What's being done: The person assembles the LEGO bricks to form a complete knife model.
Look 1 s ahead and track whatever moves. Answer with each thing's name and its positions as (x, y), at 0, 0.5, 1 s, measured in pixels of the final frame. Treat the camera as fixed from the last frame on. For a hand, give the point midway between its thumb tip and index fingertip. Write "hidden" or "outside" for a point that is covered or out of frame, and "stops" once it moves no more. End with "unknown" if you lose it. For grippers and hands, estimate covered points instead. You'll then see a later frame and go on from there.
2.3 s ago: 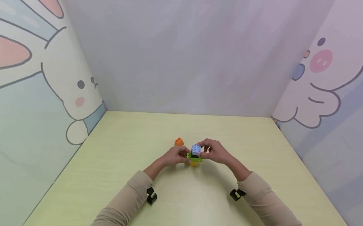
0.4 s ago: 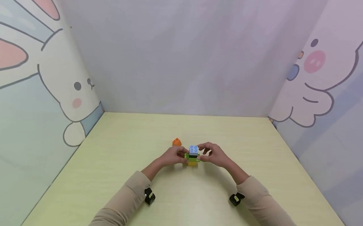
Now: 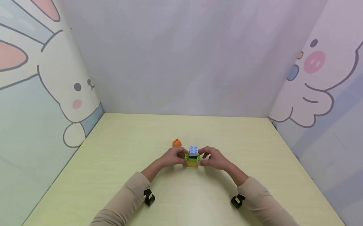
left hand: (188, 161) (188, 161) (180, 154)

